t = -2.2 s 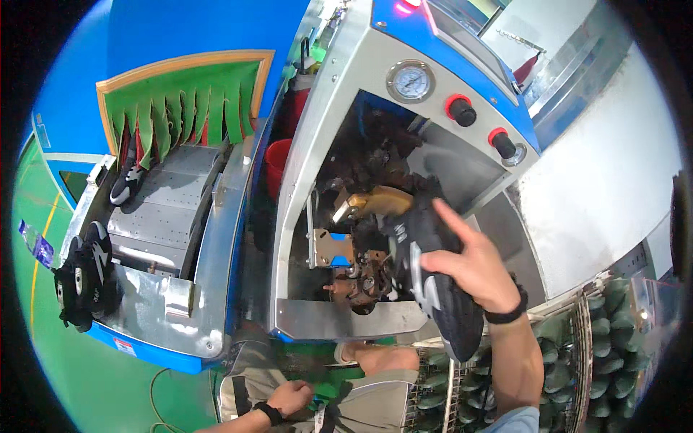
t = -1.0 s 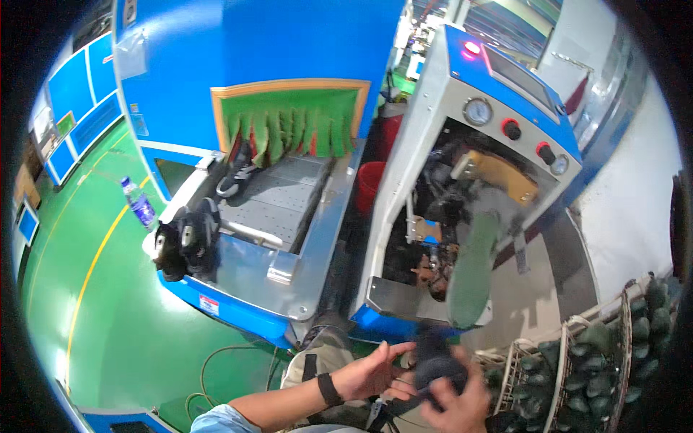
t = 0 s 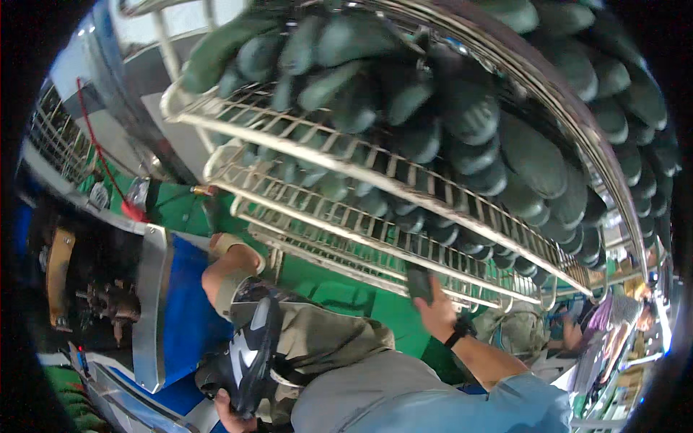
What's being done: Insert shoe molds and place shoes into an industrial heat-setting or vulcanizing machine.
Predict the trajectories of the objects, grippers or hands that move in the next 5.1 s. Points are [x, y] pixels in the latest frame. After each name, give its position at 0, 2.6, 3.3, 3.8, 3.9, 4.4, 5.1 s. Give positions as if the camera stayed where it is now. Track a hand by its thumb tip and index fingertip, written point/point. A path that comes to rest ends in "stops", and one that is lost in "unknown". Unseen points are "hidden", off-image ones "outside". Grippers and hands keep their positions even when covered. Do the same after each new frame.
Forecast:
black and white sneaker: [251, 352] outside stops
black and white sneaker: hidden hidden [263, 347] [103, 264] [92, 258] [89, 259] [101, 284]
green shoe mold: hidden hidden [222, 390] [67, 349] [60, 340] [60, 336] [61, 329]
right hand: [415, 303]/[431, 277] [251, 291]/[246, 273] [253, 337]/[248, 333] [78, 309]/[49, 247] [67, 301]/[40, 249] [67, 287]/[43, 250] [109, 329]/[61, 296]

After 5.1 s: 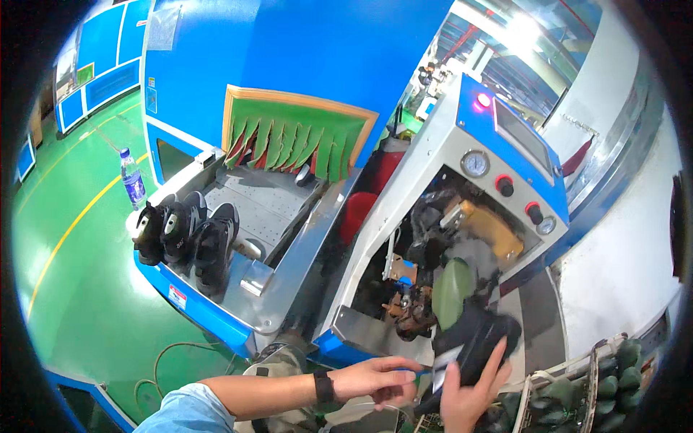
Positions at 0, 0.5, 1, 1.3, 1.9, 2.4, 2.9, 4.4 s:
black and white sneaker: [214, 249] [214, 249] [214, 249] [214, 249] [205, 235] [68, 369] hidden hidden
black and white sneaker: [471, 352] [358, 428] [337, 423] [326, 419] [236, 247] [89, 397] hidden hidden
black and white sneaker: [304, 174] [304, 174] [304, 174] [304, 174] [304, 174] [304, 174] [304, 174] [300, 289]
green shoe mold: [453, 292] [456, 311] [411, 426] hidden hidden hidden hidden hidden
left hand: [408, 371]/[414, 374] [347, 414]/[342, 410] [304, 405]/[311, 390] [273, 411]/[291, 394] [226, 277]/[208, 269] unknown
right hand: [456, 364]/[497, 341] [463, 316]/[451, 301] outside outside/[440, 428] [441, 417]/[435, 415] [398, 377]/[393, 382] [364, 384]/[361, 375] [358, 413]/[386, 372]

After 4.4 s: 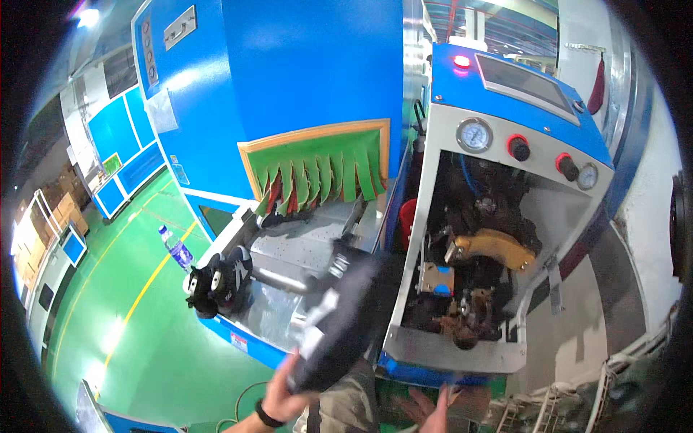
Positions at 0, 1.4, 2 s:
black and white sneaker: [341, 319] [533, 309] [515, 301]
left hand: [312, 396]/[292, 353] [391, 428]/[383, 429] [393, 419]/[386, 420]
right hand: outside/[440, 392] [526, 298]/[544, 248] [498, 277]/[520, 232]

